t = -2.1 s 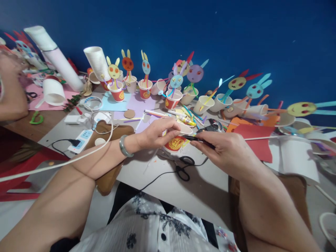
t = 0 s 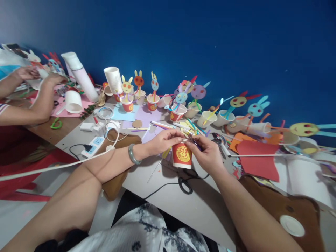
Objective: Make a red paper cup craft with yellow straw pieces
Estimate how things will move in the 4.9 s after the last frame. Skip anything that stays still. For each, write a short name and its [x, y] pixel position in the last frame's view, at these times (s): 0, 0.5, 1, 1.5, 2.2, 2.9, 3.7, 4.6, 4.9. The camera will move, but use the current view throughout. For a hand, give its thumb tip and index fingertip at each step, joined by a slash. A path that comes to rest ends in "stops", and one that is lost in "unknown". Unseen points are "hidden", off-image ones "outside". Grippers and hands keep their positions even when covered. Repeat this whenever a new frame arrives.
red paper cup with gold emblem: [182, 153] [183, 158] [181, 153] [181, 142] [188, 133] [188, 134] [189, 133] [183, 138] [183, 139]
small dark thread snips: [195, 143] [194, 147] [197, 145] [194, 144] [204, 140] [206, 134] [205, 135] [195, 147] [195, 148]
left hand: [186, 140]/[185, 139] [189, 147]/[184, 149] [180, 142]/[179, 144] [179, 130]/[177, 133] [178, 133]/[178, 134] [180, 132]/[176, 131] [180, 130]/[176, 130] [186, 136]/[178, 140] [185, 139]/[178, 141]
right hand: [185, 142]/[187, 143] [188, 148]/[186, 148] [190, 143]/[191, 139] [181, 146]/[186, 137] [186, 139]/[196, 128] [191, 137]/[196, 131] [193, 135]/[196, 132] [188, 144]/[191, 149] [187, 145]/[191, 150]

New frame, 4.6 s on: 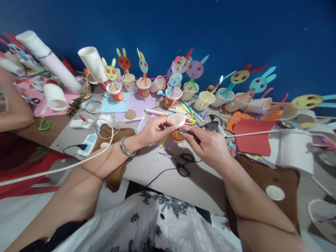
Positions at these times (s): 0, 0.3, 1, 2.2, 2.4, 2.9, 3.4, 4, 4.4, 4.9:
red paper cup with gold emblem: [177, 129] [178, 129] [178, 132] [177, 131] [176, 132] [176, 133] [176, 134] [176, 140] [177, 140] [177, 135]
left hand: [180, 128]/[174, 130] [180, 130]/[173, 131] [179, 132]/[173, 133] [178, 129]/[173, 131] [177, 131]/[173, 132] [178, 133]/[172, 135] [177, 134]/[172, 136] [178, 137]/[174, 138] [178, 137]/[173, 138] [179, 129]/[173, 131]
right hand: [184, 134]/[187, 137] [183, 135]/[187, 138] [184, 136]/[187, 141] [185, 134]/[189, 141] [185, 134]/[190, 143] [184, 135]/[192, 144] [183, 135]/[194, 145] [185, 137]/[189, 146] [184, 137]/[190, 146] [185, 136]/[186, 139]

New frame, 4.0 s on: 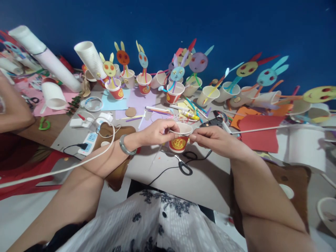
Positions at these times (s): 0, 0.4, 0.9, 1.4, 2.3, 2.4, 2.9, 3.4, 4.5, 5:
red paper cup with gold emblem: [179, 139] [180, 138] [180, 133] [180, 133] [182, 136] [183, 136] [178, 140] [175, 147] [173, 154] [178, 147]
small dark thread snips: [197, 135] [198, 135] [198, 134] [196, 136] [196, 135] [196, 134] [192, 130] [190, 136] [189, 141] [203, 135]
left hand: [181, 136]/[176, 136] [181, 135]/[176, 136] [182, 127]/[175, 128] [181, 129]/[176, 131] [183, 130]/[176, 131] [183, 128]/[175, 129] [181, 130]/[174, 130] [182, 138]/[175, 136] [180, 145]/[174, 142] [182, 137]/[176, 137]
right hand: [188, 135]/[192, 144] [187, 135]/[193, 144] [188, 134]/[189, 137] [188, 135]/[191, 136] [187, 134]/[190, 138] [188, 133]/[189, 137] [187, 133]/[195, 132] [187, 138]/[194, 137] [187, 143]/[196, 145] [191, 136]/[194, 135]

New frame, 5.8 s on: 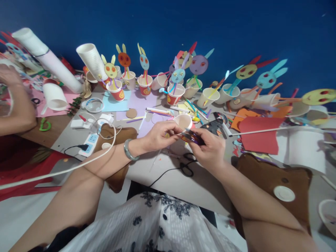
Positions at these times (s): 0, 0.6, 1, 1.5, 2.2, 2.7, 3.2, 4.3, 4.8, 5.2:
red paper cup with gold emblem: [184, 125] [186, 132] [182, 135] [179, 132] [179, 134] [180, 135] [183, 135] [187, 132] [186, 123] [185, 128]
small dark thread snips: [192, 137] [192, 160] [198, 136] [196, 136] [193, 143] [193, 143] [199, 142] [197, 164] [219, 127] [201, 132]
left hand: [182, 137]/[181, 136] [183, 125]/[178, 126] [183, 126]/[180, 126] [182, 129]/[174, 130] [181, 136]/[176, 139] [180, 139]/[177, 141] [183, 138]/[178, 138] [183, 129]/[177, 127] [183, 136]/[178, 135] [185, 137]/[179, 133]
right hand: [189, 138]/[186, 133] [188, 159]/[179, 157] [187, 138]/[188, 131] [186, 135]/[191, 133] [187, 142]/[196, 143] [187, 144]/[195, 144] [191, 142]/[193, 144] [189, 179]/[190, 169] [190, 133]/[202, 124] [181, 138]/[190, 128]

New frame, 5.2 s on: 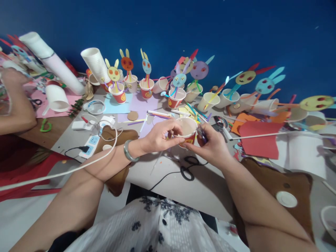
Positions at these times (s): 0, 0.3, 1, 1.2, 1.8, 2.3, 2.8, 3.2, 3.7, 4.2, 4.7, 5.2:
red paper cup with gold emblem: [186, 131] [190, 126] [197, 142] [194, 142] [180, 125] [178, 127] [184, 131] [187, 135] stops
small dark thread snips: [202, 135] [210, 133] [226, 144] [221, 145] [221, 142] [213, 137] [214, 134] [215, 134] [215, 133] [216, 133] [215, 132] [227, 139]
left hand: [186, 140]/[180, 136] [185, 141]/[179, 124] [178, 145]/[197, 126] [178, 154]/[194, 132] [179, 144]/[175, 112] [183, 146]/[171, 115] [183, 148]/[175, 122] [183, 153]/[175, 128] [183, 154]/[175, 129] stops
right hand: [182, 141]/[191, 132] [188, 136]/[201, 132] [194, 152]/[203, 142] [189, 153]/[194, 138] [213, 144]/[219, 139] [202, 136]/[212, 133] [205, 134]/[216, 135] [207, 135]/[216, 138] [208, 136]/[218, 144] [210, 137]/[219, 144] [211, 136]/[217, 141] [209, 136]/[223, 135]

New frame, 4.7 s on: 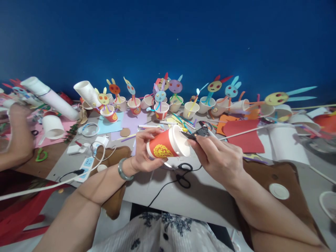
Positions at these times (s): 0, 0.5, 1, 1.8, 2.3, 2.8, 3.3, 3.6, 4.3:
red paper cup with gold emblem: [168, 143] [168, 146] [173, 153] [166, 138] [159, 134] stops
small dark thread snips: [192, 137] [202, 143] [198, 145] [213, 139] [191, 146] [190, 146] [192, 148] [192, 148] [203, 146]
left hand: [168, 163]/[155, 139] [167, 164]/[155, 140] [172, 170]/[163, 147] [161, 152]/[155, 130] [150, 136]/[154, 120] [151, 139]/[155, 120] [153, 141]/[157, 122] [153, 140]/[157, 123] [150, 137]/[154, 119]
right hand: [189, 142]/[197, 145] [186, 142]/[198, 139] [189, 143]/[190, 143] [191, 139]/[198, 143] [188, 149]/[186, 142] [184, 149]/[188, 146] [183, 150]/[187, 150] [183, 150]/[189, 152] [188, 145]/[191, 147]

